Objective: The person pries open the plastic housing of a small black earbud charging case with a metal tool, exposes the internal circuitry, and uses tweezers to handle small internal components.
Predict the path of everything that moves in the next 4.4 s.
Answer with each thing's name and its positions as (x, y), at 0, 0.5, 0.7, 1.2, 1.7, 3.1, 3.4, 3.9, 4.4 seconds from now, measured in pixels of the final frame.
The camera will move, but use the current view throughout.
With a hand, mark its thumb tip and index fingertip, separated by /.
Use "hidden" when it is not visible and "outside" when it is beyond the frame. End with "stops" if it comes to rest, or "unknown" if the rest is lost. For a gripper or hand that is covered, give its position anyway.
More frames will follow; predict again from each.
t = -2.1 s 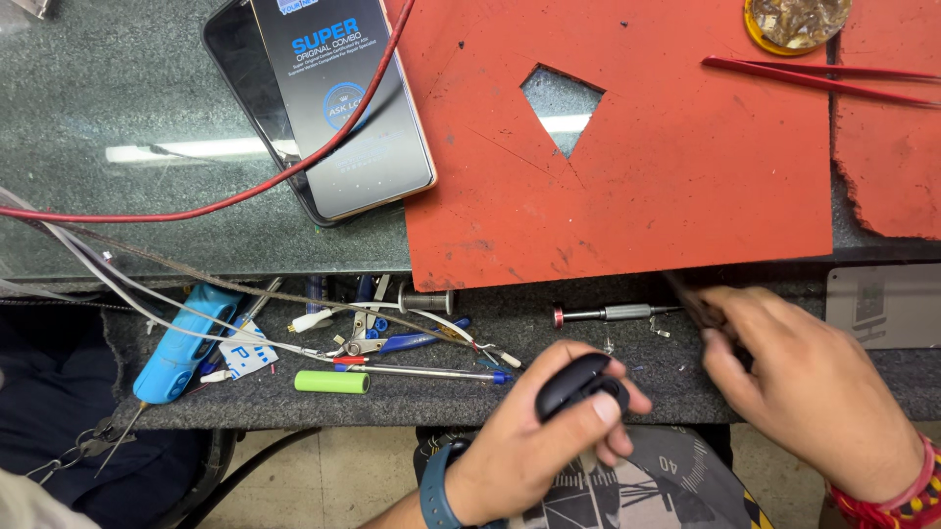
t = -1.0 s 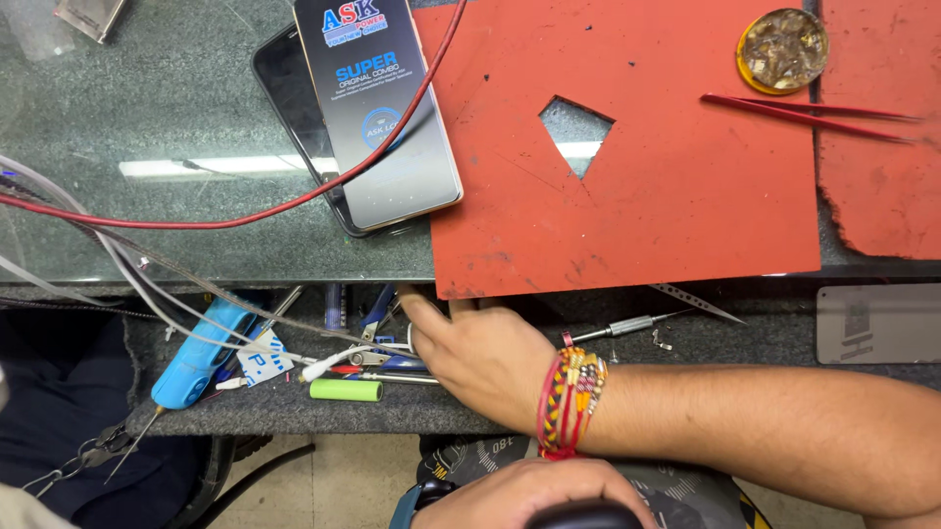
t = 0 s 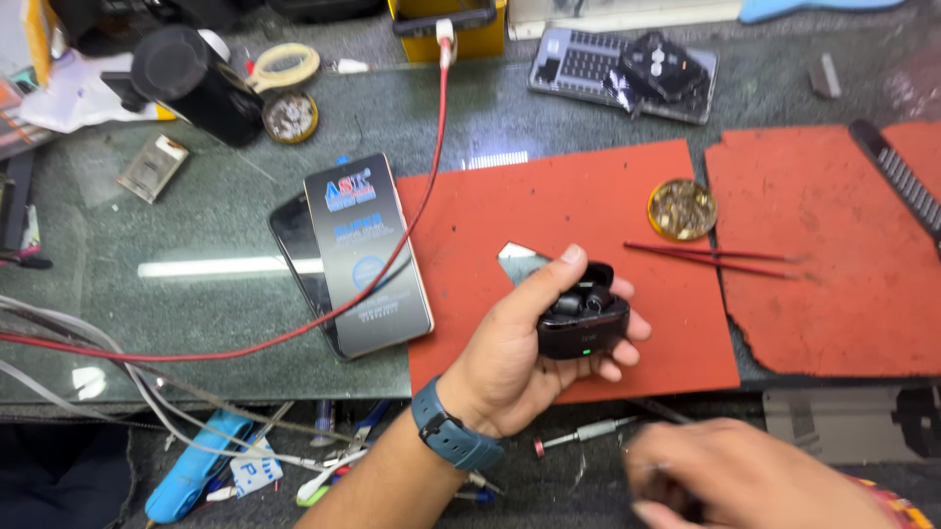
black earbud charging case (lid and inner assembly): (582, 314) (582, 306) (580, 304) (574, 302) (569, 299) stops
silver metal tweezers: hidden (739, 349) (715, 338) (652, 334) (784, 320) (620, 243) (627, 323) stops
smartphone with ASK SUPER screen film: (369, 256) (369, 256) (369, 256) (369, 256) (369, 256) (369, 256) (369, 256) (369, 256) (366, 236)
white charging cable: hidden hidden hidden hidden hidden (474, 462) (489, 466) (434, 407) (390, 347)
left hand: (564, 253)/(622, 291) (563, 241)/(613, 277) (564, 238)/(608, 273) (561, 237)/(601, 271) (550, 245)/(593, 254) (442, 484)/(460, 455) (468, 473)/(468, 472) (419, 437)/(410, 410) (384, 371)/(365, 355)
right hand: (646, 505)/(649, 479) (663, 343)/(685, 332) (645, 336)/(664, 323) (634, 341)/(645, 321) (702, 355)/(715, 300) (632, 309)/(642, 262) (637, 297)/(652, 257) (461, 256)/(446, 227) (308, 149)/(284, 132)

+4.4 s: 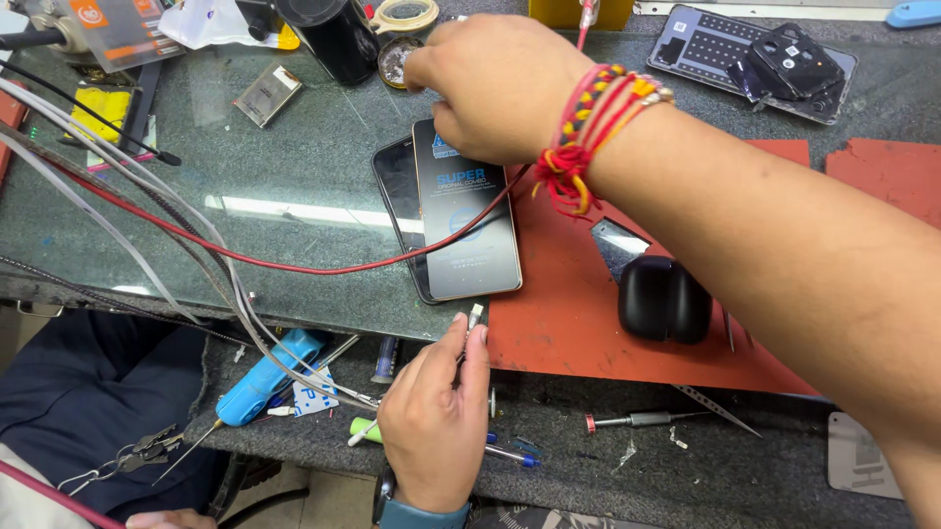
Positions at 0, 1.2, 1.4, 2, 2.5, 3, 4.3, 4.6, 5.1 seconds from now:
black earbud charging case (lid and inner assembly): (665, 300) (665, 300) (665, 300) (665, 300) (695, 305) (641, 318) stops
silver metal tweezers: (732, 326) (732, 326) (732, 326) (732, 326) (732, 326) (732, 326) (854, 339) (765, 349) (733, 363)
left hand: (479, 337)/(462, 319) (480, 320)/(461, 331) (482, 316)/(463, 328) (563, 392)/(513, 349) (756, 351)/(715, 226) (633, 252)/(704, 268) (607, 245)/(686, 259) (606, 251)/(679, 262) (618, 263)/(670, 265)
right hand: (445, 107)/(422, 88) (439, 128)/(481, 112) (436, 129)/(478, 111) (712, 200)/(715, 159) (770, 319)/(785, 263) (783, 308)/(792, 258) (771, 339)/(806, 295) (736, 343)/(790, 315) (732, 360)/(737, 328)

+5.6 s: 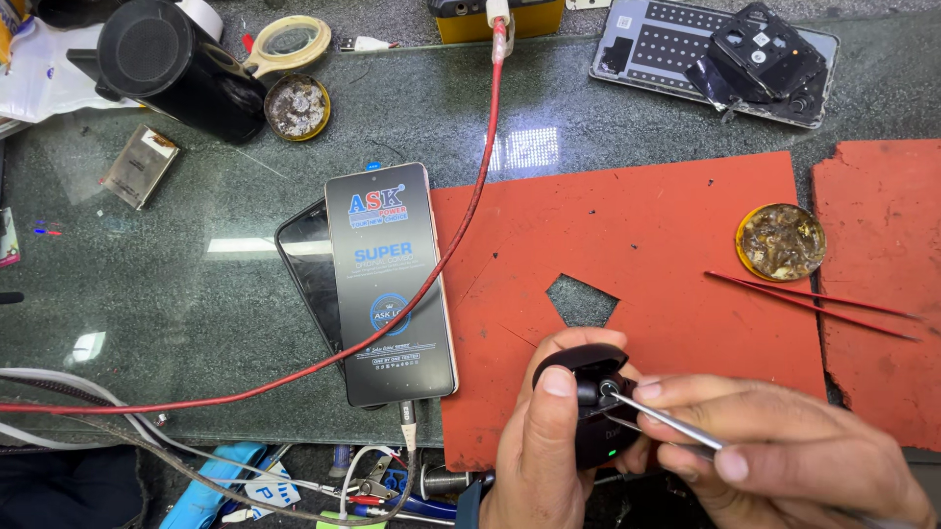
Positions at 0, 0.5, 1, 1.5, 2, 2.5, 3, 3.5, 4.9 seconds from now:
black earbud charging case (lid and inner assembly): (595, 403) (598, 410) (607, 415) (610, 430) (614, 428) (612, 427) (654, 459) (699, 472) (771, 389)
silver metal tweezers: (706, 444) (765, 428) (721, 461) (718, 485) (697, 496) (689, 489) (882, 435) (769, 473) (885, 343)
left hand: (544, 371)/(610, 346) (549, 375)/(624, 354) (555, 385)/(627, 357) (560, 393)/(638, 363) (551, 382)/(637, 360) (545, 377)/(635, 350) (596, 426)/(672, 358) (665, 471)/(678, 351) (696, 461)/(652, 337)
right hand: (706, 464)/(721, 447) (692, 437)/(716, 420) (689, 489)/(683, 468) (690, 502)/(701, 490) (701, 521)/(706, 521) (683, 514)/(709, 519) (831, 431)/(775, 422) (701, 512)/(688, 414) (766, 411)/(763, 328)

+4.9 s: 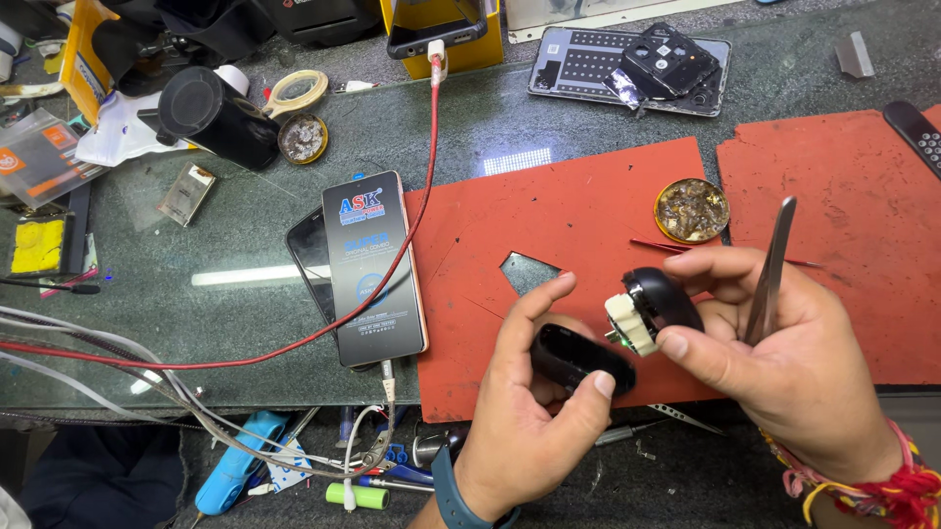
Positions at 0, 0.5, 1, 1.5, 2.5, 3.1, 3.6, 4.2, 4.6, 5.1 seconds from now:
black earbud charging case (lid and inner assembly): (651, 309) (623, 322) (617, 324) (634, 339) (609, 318) (633, 318) (681, 300) (678, 304) (647, 305) (643, 287)
black outer shell of the earbud case: (582, 361) (582, 374) (574, 371) (573, 387) (571, 370) (579, 383) (590, 391) (580, 357) (567, 358) (548, 352)
silver metal tweezers: (770, 275) (748, 278) (757, 299) (733, 255) (748, 300) (752, 258) (822, 242) (820, 249) (791, 264) (783, 254)
left hand: (609, 384)/(574, 286) (610, 363)/(607, 331) (601, 352)/(598, 330) (601, 369)/(606, 343) (589, 351)/(585, 333) (606, 380)/(601, 331) (626, 433)/(570, 315) (621, 389)/(569, 316) (596, 348)/(573, 299) (583, 339)/(559, 300)
right hand: (671, 340)/(668, 271) (665, 344)/(660, 293) (674, 337)/(662, 303) (693, 314)/(660, 290) (667, 340)/(656, 307) (693, 316)/(672, 297) (745, 306)/(724, 273) (739, 316)/(725, 277) (700, 321)/(693, 285) (695, 306)/(690, 272)

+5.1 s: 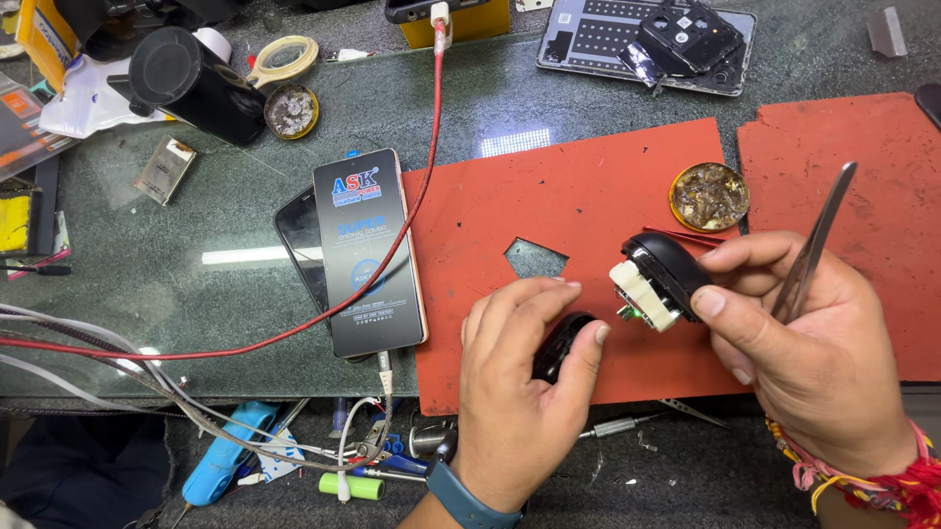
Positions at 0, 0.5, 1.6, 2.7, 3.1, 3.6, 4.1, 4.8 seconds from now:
black earbud charging case (lid and inner assembly): (659, 279) (650, 320) (624, 345) (619, 352) (617, 351) (619, 359) (620, 369) (622, 353)
black outer shell of the earbud case: (562, 347) (566, 327) stops
silver metal tweezers: (813, 247) (759, 250) (759, 288) (725, 337) (716, 328) (712, 336) (715, 343) (755, 345)
left hand: (597, 333)/(573, 292) (633, 365)/(614, 281) (636, 392)/(609, 332) (644, 396)/(615, 340) (636, 380)/(613, 338) (629, 388)/(626, 353) (628, 397)/(637, 366) (628, 427)/(586, 315)
right hand: (714, 300)/(710, 264) (709, 304)/(674, 287) (694, 331)/(662, 321) (668, 367)/(643, 315) (663, 376)/(633, 305) (666, 387)/(633, 311) (666, 385)/(636, 317) (669, 378)/(652, 305)

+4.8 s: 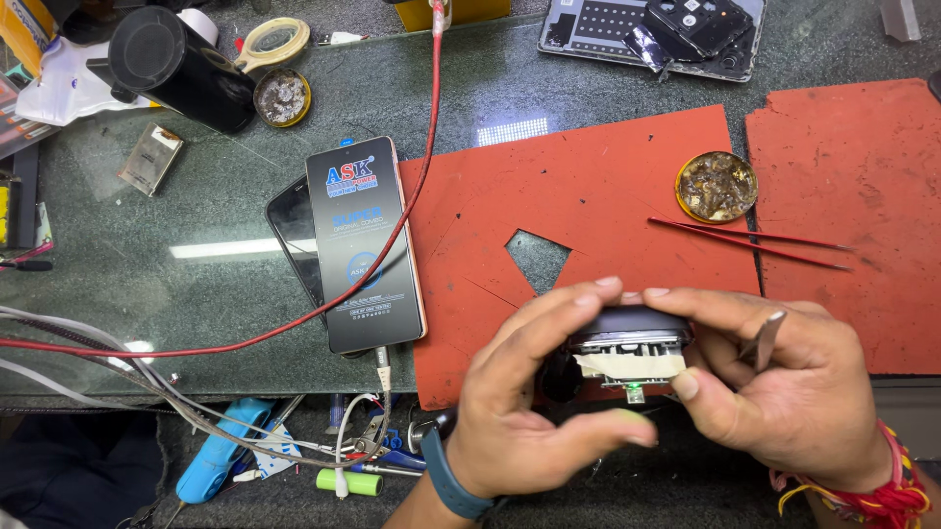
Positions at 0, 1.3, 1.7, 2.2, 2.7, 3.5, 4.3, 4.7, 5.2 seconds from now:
black earbud charging case (lid and inner assembly): (629, 350) (640, 354) (643, 370) (643, 387) (639, 387) (624, 354) (613, 342) (621, 343) (613, 341)
silver metal tweezers: (766, 339) (773, 315) (773, 349) (784, 369) (769, 361) (803, 400) (765, 328) (782, 293) (796, 343)
left hand: (637, 427)/(593, 312) (618, 406)/(597, 339) (622, 421)/(600, 363) (602, 435)/(595, 384) (601, 434)/(597, 388) (569, 398)/(551, 300) (587, 382)/(551, 289) stops
right hand: (676, 373)/(659, 299) (691, 371)/(658, 300) (689, 387)/(663, 310) (694, 404)/(661, 323) (691, 405)/(657, 330) (666, 378)/(671, 307) (667, 376)/(665, 309) (701, 344)/(677, 294) (718, 373)/(688, 287)

